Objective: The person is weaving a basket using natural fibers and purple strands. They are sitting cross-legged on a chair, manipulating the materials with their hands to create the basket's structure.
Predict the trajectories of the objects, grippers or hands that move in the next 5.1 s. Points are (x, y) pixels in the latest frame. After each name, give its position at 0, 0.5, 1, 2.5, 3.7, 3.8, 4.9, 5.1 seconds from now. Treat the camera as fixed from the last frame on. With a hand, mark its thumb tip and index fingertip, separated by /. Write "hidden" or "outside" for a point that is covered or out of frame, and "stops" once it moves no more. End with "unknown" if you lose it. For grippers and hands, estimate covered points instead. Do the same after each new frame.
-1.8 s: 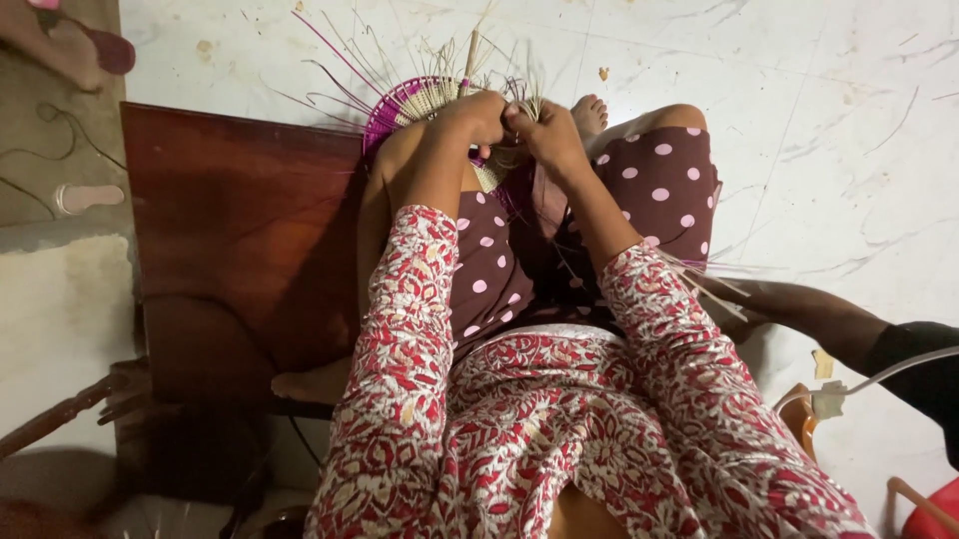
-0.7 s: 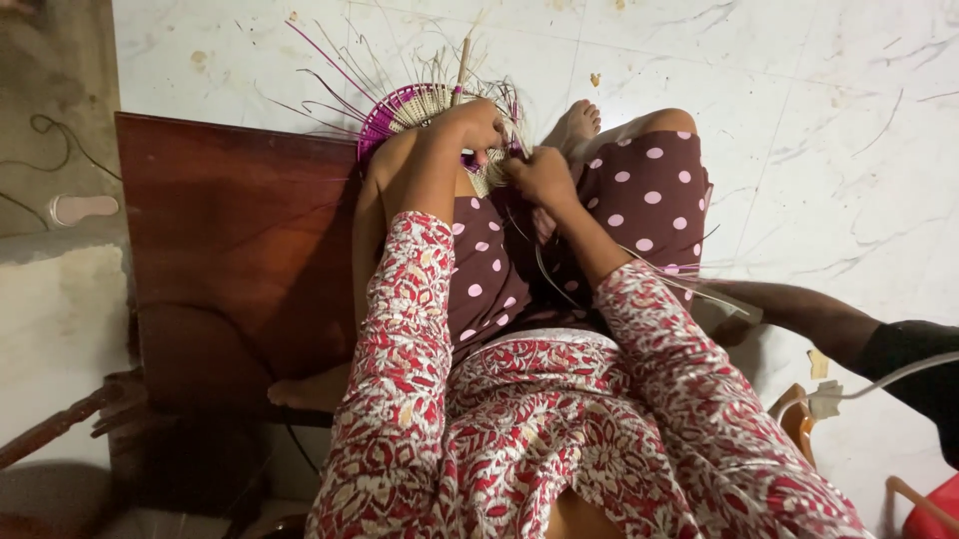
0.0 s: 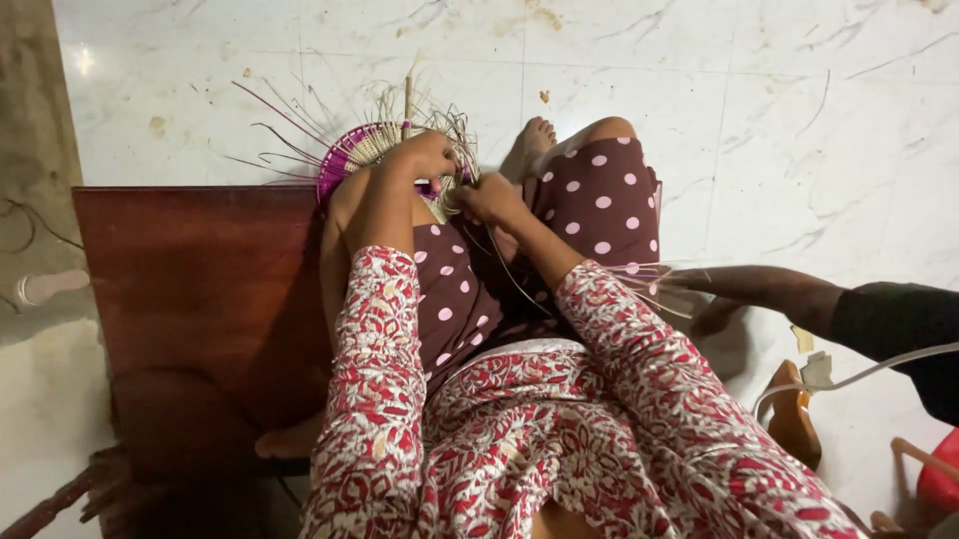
left hand: (452, 176)/(451, 182) (453, 171)/(446, 178) (460, 164)/(450, 166) (436, 170)/(445, 175) (457, 173)/(447, 155) (460, 170)/(447, 168) (446, 165)/(453, 166) (445, 167)/(444, 168)
right hand: (457, 197)/(460, 213) (462, 159)/(475, 165) (458, 160)/(470, 162) (457, 172)/(476, 184) (474, 174)/(478, 188) (472, 165)/(480, 177) (447, 174)/(459, 191) (451, 174)/(473, 181)

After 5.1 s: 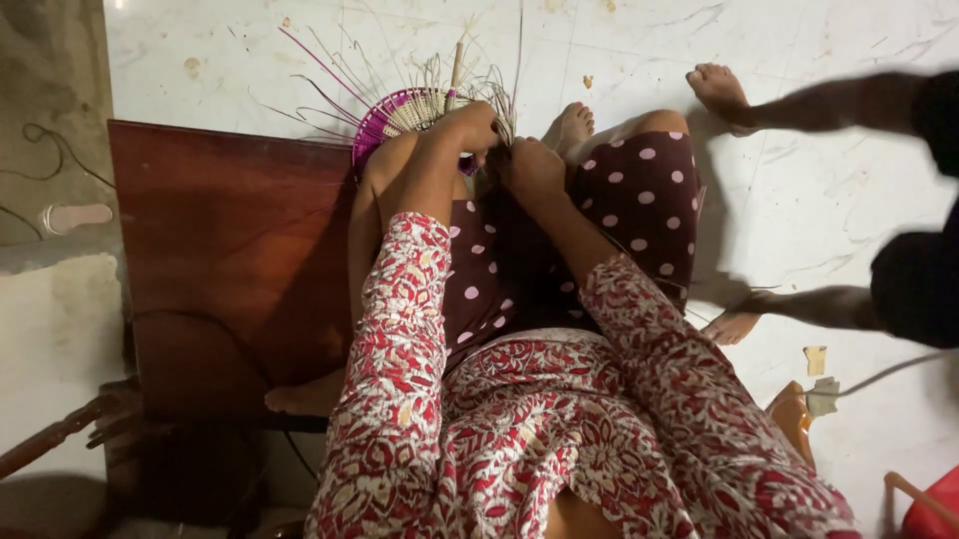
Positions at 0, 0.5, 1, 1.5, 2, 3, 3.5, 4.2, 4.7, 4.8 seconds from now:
left hand: (492, 143)/(490, 144) (508, 157)/(504, 155) (511, 150)/(503, 130) (489, 140)/(491, 138) (507, 151)/(501, 152) (493, 143)/(497, 135) (492, 142)/(496, 156) (504, 148)/(495, 152) stops
right hand: (496, 152)/(516, 162) (514, 137)/(526, 148) (532, 145)/(585, 101) (510, 128)/(525, 134) (497, 150)/(496, 166) (506, 120)/(509, 124) (512, 157)/(525, 177) (511, 162)/(517, 164) (510, 157)/(520, 161) (503, 159)/(518, 164)

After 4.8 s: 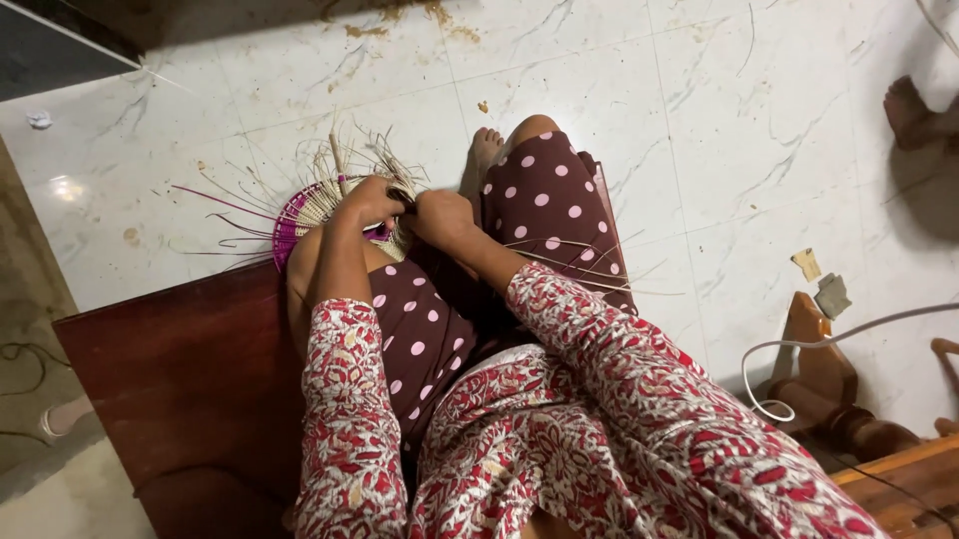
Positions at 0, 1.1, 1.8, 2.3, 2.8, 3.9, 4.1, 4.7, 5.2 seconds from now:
right hand: (405, 217)/(422, 215) (407, 202)/(415, 188) (410, 191)/(415, 188) (409, 193)/(413, 184) (408, 195)/(414, 186) (407, 192)/(412, 184) (400, 192)/(404, 184) (412, 191)/(414, 181) (377, 203)/(396, 200)

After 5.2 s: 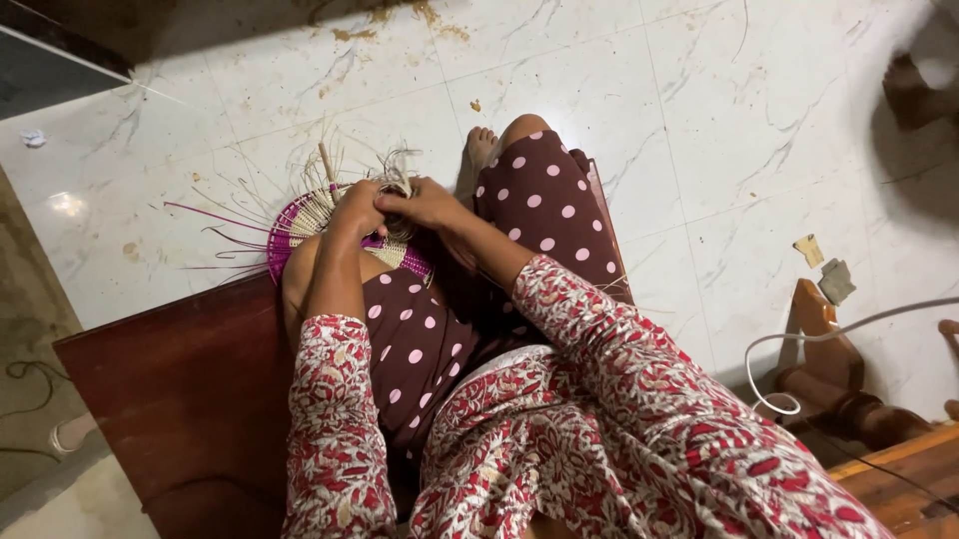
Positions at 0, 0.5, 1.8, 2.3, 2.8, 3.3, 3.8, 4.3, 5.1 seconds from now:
left hand: (387, 213)/(396, 216) (376, 219)/(397, 205) (374, 167)/(377, 172) (349, 143)/(355, 135) (330, 126)/(310, 100) (338, 170)/(336, 150) (327, 194)/(326, 178) (339, 196)/(336, 184) (372, 198)/(366, 208)
right hand: (369, 211)/(389, 206) (380, 188)/(391, 135) (440, 240)/(441, 239) (494, 278)/(463, 250) (564, 318)/(560, 320) (444, 194)/(452, 208) (389, 211)/(397, 215) (386, 224)/(399, 209) (408, 216)/(400, 209)

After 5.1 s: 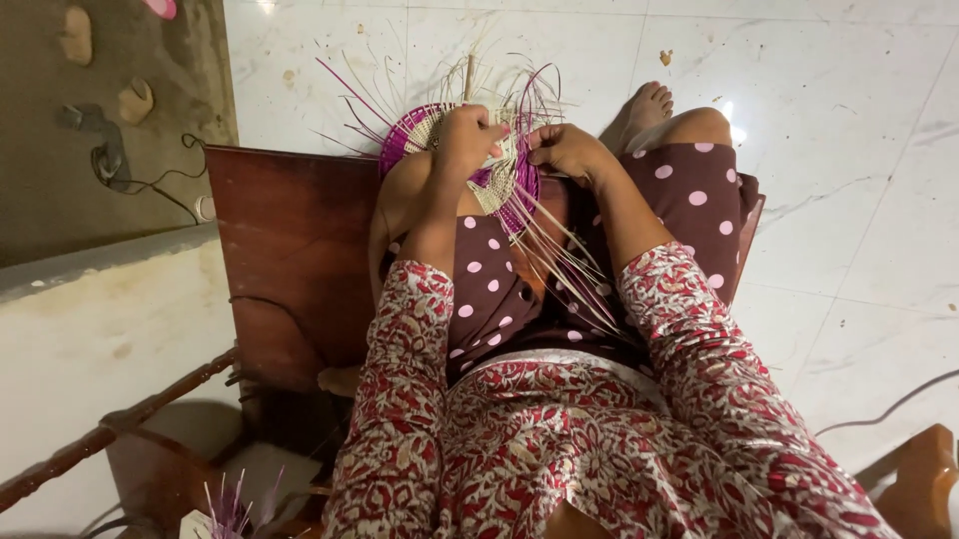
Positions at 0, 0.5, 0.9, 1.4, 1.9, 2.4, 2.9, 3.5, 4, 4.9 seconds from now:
left hand: (503, 131)/(492, 138) (521, 144)/(532, 137) (532, 158)/(516, 152) (505, 61)/(506, 69) unknown

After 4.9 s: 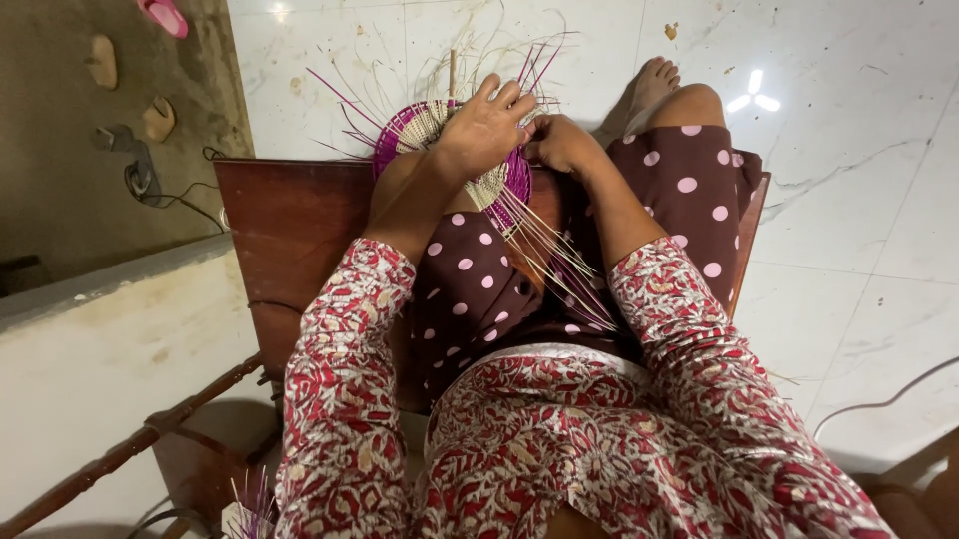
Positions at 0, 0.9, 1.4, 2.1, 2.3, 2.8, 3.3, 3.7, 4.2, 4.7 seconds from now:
left hand: (507, 145)/(515, 132) (501, 112)/(498, 92) (492, 154)/(492, 145) (481, 126)/(486, 113) (468, 55)/(473, 54) (432, 39)/(448, 61) (507, 115)/(489, 106) (471, 22)/(472, 36) (454, 86)/(457, 93) (453, 110)/(454, 113)

